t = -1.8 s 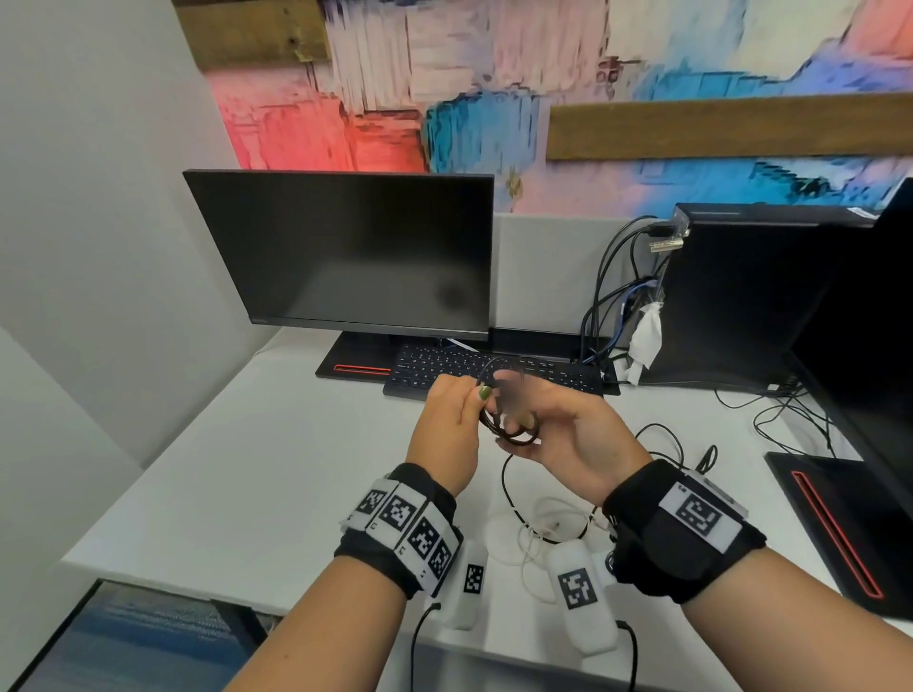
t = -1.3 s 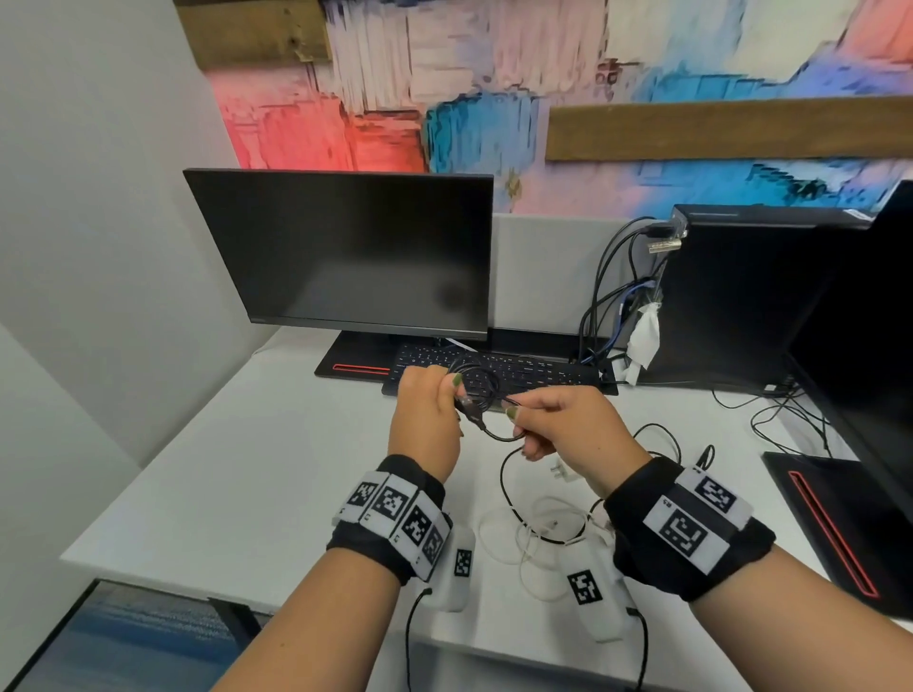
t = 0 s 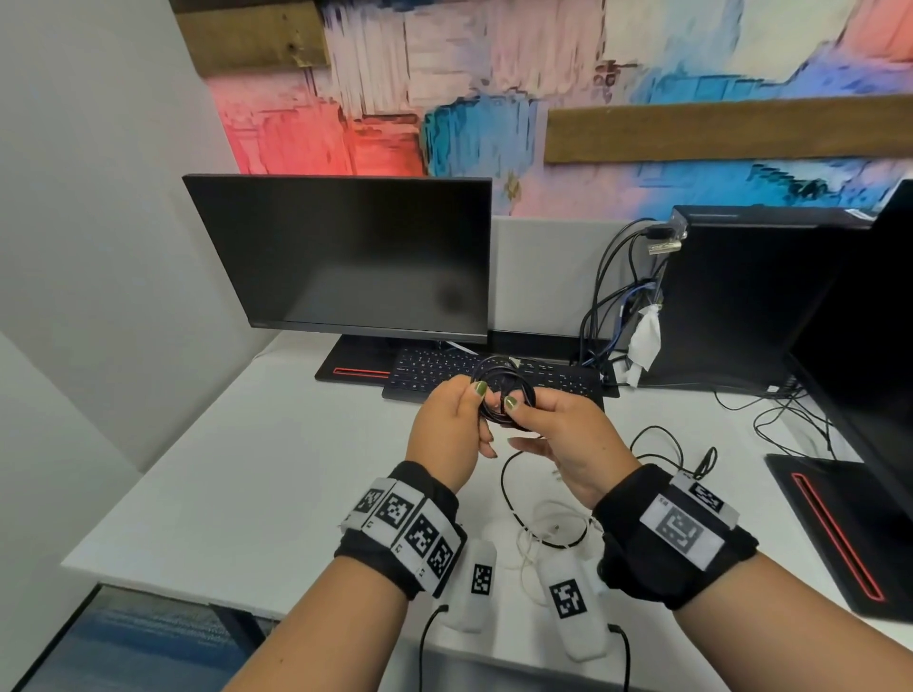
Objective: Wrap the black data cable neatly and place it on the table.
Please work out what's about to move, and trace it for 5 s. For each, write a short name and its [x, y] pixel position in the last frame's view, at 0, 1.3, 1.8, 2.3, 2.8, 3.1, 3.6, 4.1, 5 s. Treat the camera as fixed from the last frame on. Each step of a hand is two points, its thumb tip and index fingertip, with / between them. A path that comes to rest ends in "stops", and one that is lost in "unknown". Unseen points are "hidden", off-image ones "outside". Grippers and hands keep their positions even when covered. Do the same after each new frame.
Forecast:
black data cable: [505, 392] [507, 394] [510, 401] [514, 401] [498, 394] [492, 414] [487, 412] stops
left hand: [473, 382]/[489, 407] [494, 393]/[506, 398] [496, 396]/[496, 404] [486, 400]/[498, 401] [468, 379]/[483, 373] [432, 381]/[437, 371] [483, 409]/[480, 382] [493, 404]/[494, 393] [413, 371]/[418, 372]
right hand: [508, 401]/[492, 395] [506, 404]/[493, 404] [514, 392]/[509, 412] [530, 380]/[515, 409] [515, 385]/[502, 409] [508, 406]/[510, 432] [506, 401]/[500, 428] [500, 406]/[503, 436] [494, 414]/[493, 425]

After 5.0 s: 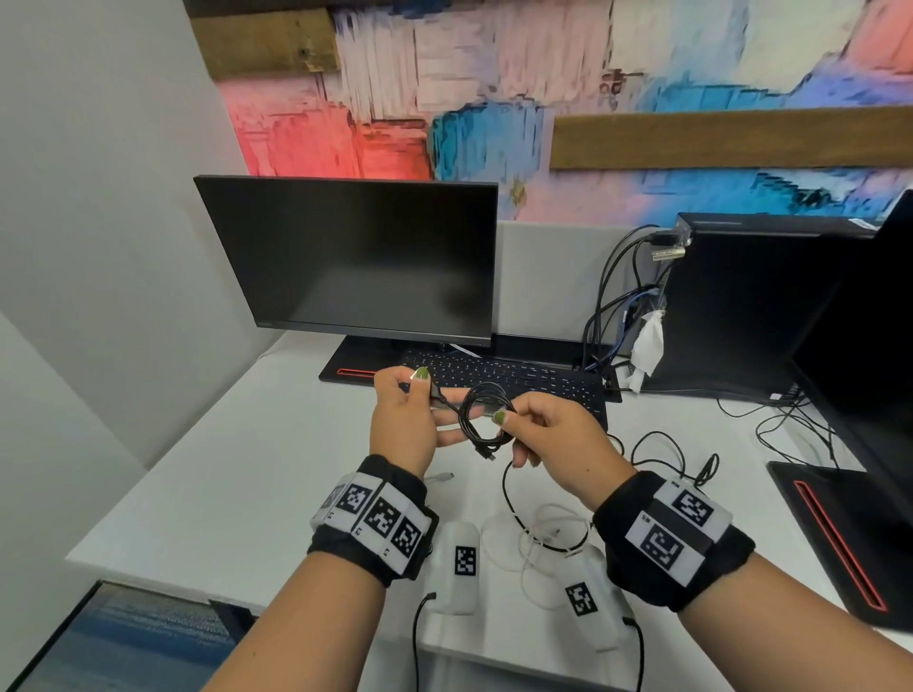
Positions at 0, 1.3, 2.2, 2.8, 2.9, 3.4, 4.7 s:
black data cable: [485, 417] [483, 411] [506, 419] [482, 410] [475, 404] [424, 380] [404, 400]
left hand: [418, 372]/[424, 373] [430, 374]/[422, 347] [491, 399]/[510, 378] [449, 386]/[449, 394] [433, 379]/[436, 389] [385, 350]/[378, 351] [407, 391]/[406, 360]
right hand: [498, 415]/[497, 426] [502, 399]/[497, 386] [517, 393]/[499, 381] [504, 393]/[491, 376] [497, 392]/[484, 375] [454, 382]/[444, 359] [428, 395]/[406, 377]

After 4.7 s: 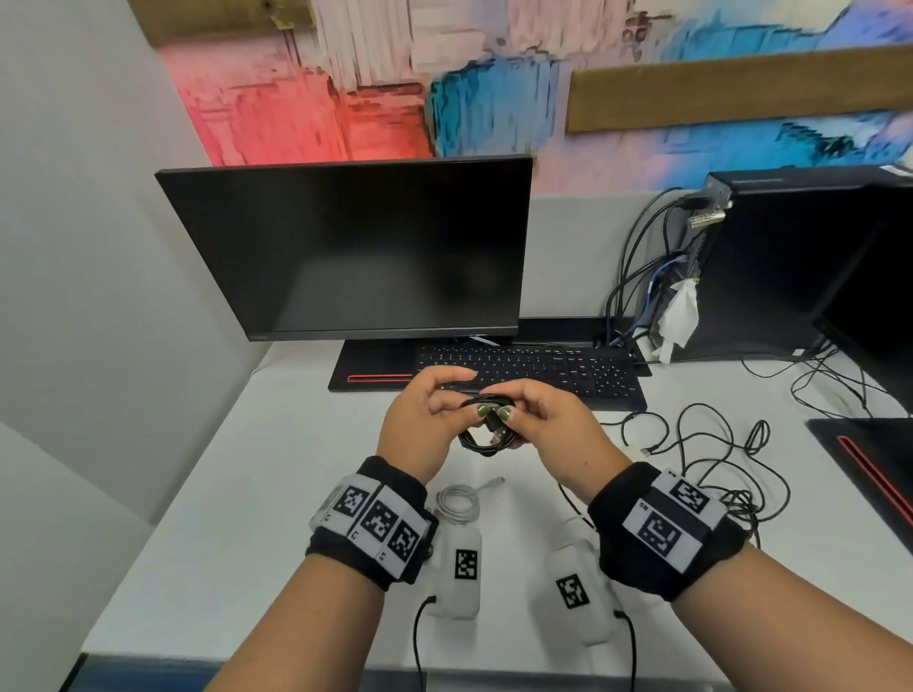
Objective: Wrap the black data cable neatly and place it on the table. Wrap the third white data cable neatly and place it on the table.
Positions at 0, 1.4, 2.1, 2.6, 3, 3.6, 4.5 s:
black data cable: [486, 425] [505, 541] [535, 541] stops
white data cable: [566, 525] [577, 544] [592, 530] [571, 469] [563, 434] [553, 407] [556, 413]
left hand: [480, 411]/[475, 376] [460, 540]/[463, 532] [477, 496]/[485, 506] [552, 443]/[576, 428] [557, 397]/[584, 414] [495, 355]/[520, 365] [543, 377]/[549, 379]
right hand: [504, 413]/[480, 396] [582, 501]/[578, 501] [608, 476]/[598, 492] [585, 410]/[583, 426] [600, 416]/[586, 377] [638, 365]/[611, 347] [658, 347]/[638, 360]

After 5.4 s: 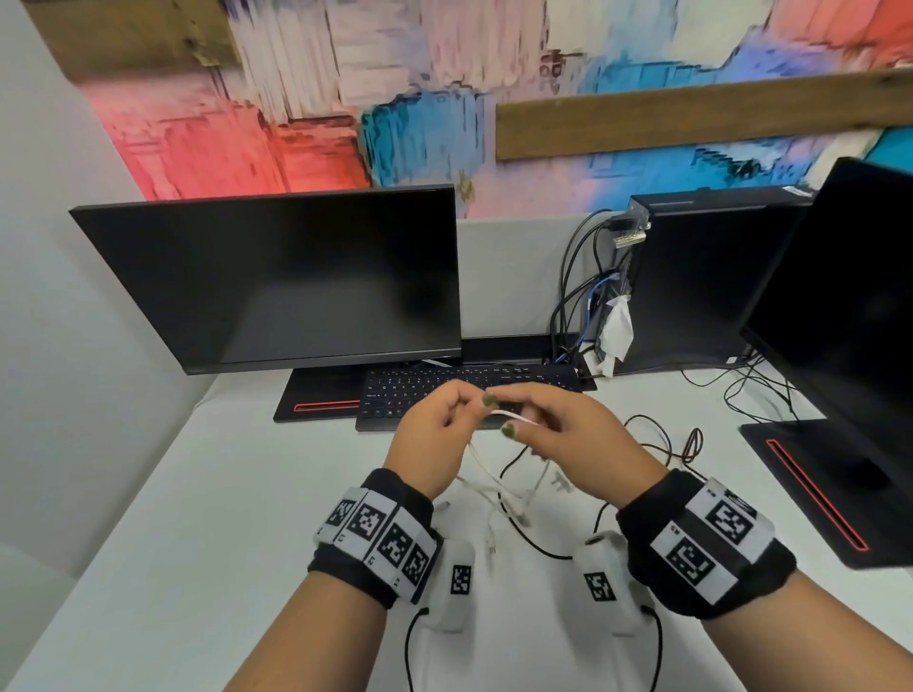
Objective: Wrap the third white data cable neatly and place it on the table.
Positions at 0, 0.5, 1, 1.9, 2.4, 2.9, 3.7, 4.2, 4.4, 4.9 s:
white data cable: [502, 464] [498, 432] [487, 470] [501, 449] [508, 403] [484, 413] [520, 411] [474, 395] [472, 393] [524, 409]
left hand: [486, 393]/[491, 410] [424, 385]/[437, 403] [432, 381]/[456, 390] [474, 391]/[489, 392] [511, 399]/[530, 366] [473, 411]/[500, 360] [511, 416]/[540, 410] [479, 373]/[490, 352] [478, 394]/[495, 369] [509, 410]/[531, 424]
right hand: [507, 420]/[483, 395] [589, 378]/[563, 371] [566, 405]/[540, 394] [512, 401]/[489, 413] [527, 394]/[498, 373] [488, 488]/[453, 462] [541, 382]/[527, 392] [476, 485]/[441, 457] [462, 478]/[452, 500] [524, 394]/[520, 392]

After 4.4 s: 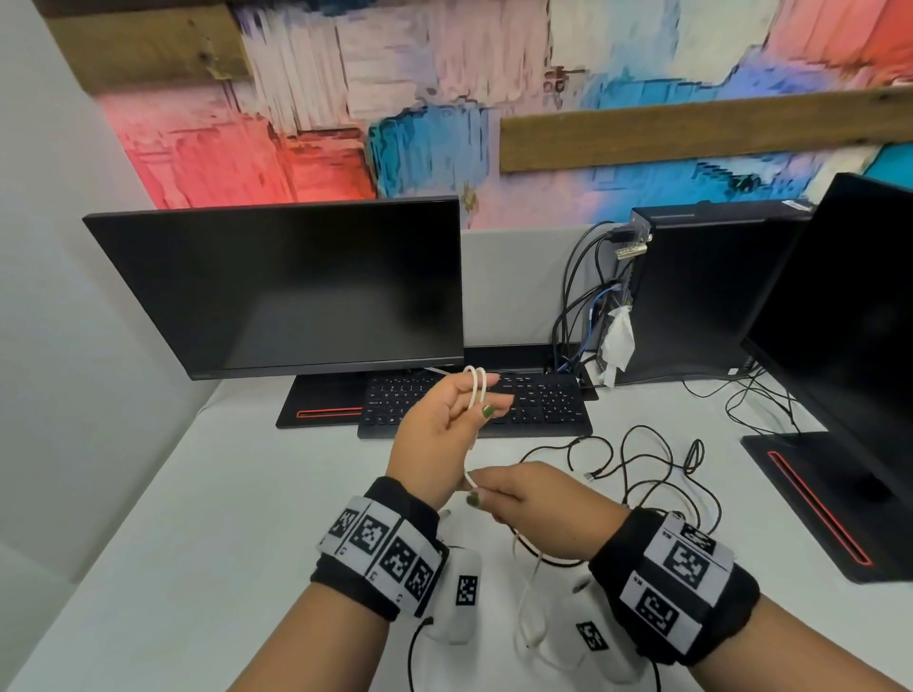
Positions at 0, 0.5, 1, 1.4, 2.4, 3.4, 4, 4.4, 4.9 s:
white data cable: [475, 401] [526, 418] [498, 407] [473, 413] [500, 411] [500, 405] [479, 397] [437, 384] [497, 405]
left hand: [480, 403]/[497, 377] [512, 418]/[533, 433] [503, 401]/[525, 386] [476, 417]/[496, 397] [490, 397]/[512, 406] [485, 398]/[509, 427] [476, 379]/[498, 392] [439, 367]/[454, 374] [510, 406]/[506, 435]
right hand: [464, 486]/[454, 508] [526, 402]/[523, 401] [492, 443]/[480, 461] [465, 494]/[461, 504] [513, 416]/[495, 422] [521, 374]/[516, 392] [474, 470]/[480, 485] [461, 481]/[438, 496] [526, 382]/[516, 393]

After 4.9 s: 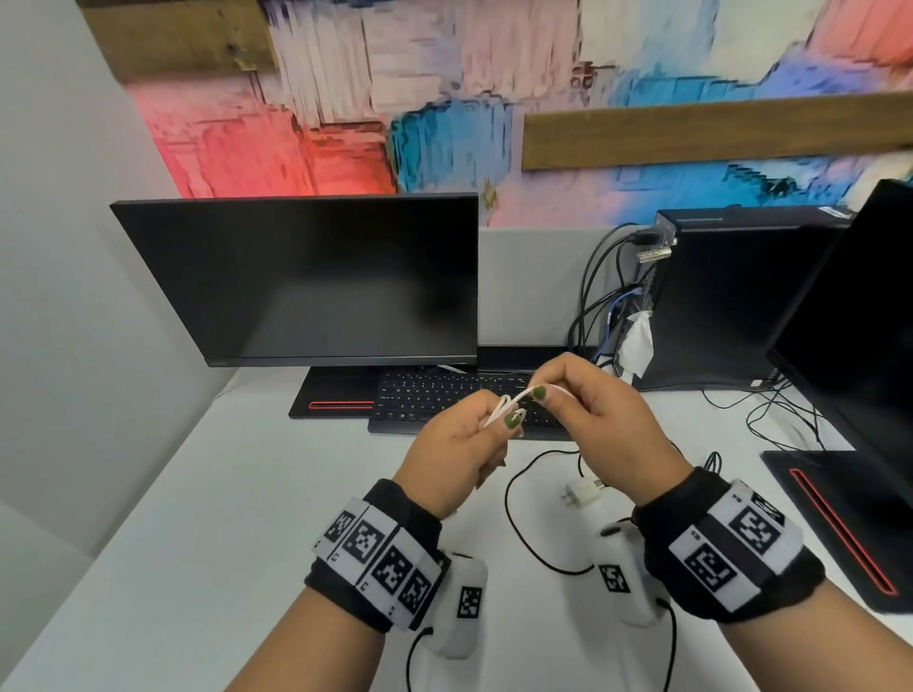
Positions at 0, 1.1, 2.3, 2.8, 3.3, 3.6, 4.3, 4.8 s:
white data cable: [506, 408] [509, 423] [502, 407] [496, 409] [480, 414] [495, 417] [510, 425] [509, 429]
left hand: [520, 410]/[514, 439] [503, 401]/[521, 418] [487, 384]/[500, 402] [478, 389]/[491, 400] [462, 390]/[470, 405] [476, 391]/[491, 410] [498, 399]/[514, 406] [501, 401]/[520, 405]
right hand: [537, 386]/[527, 396] [515, 418]/[507, 402] [523, 400]/[516, 384] [504, 425]/[527, 417] [541, 401]/[520, 378] [558, 394]/[542, 386] [527, 432]/[510, 422] [518, 426]/[507, 434]

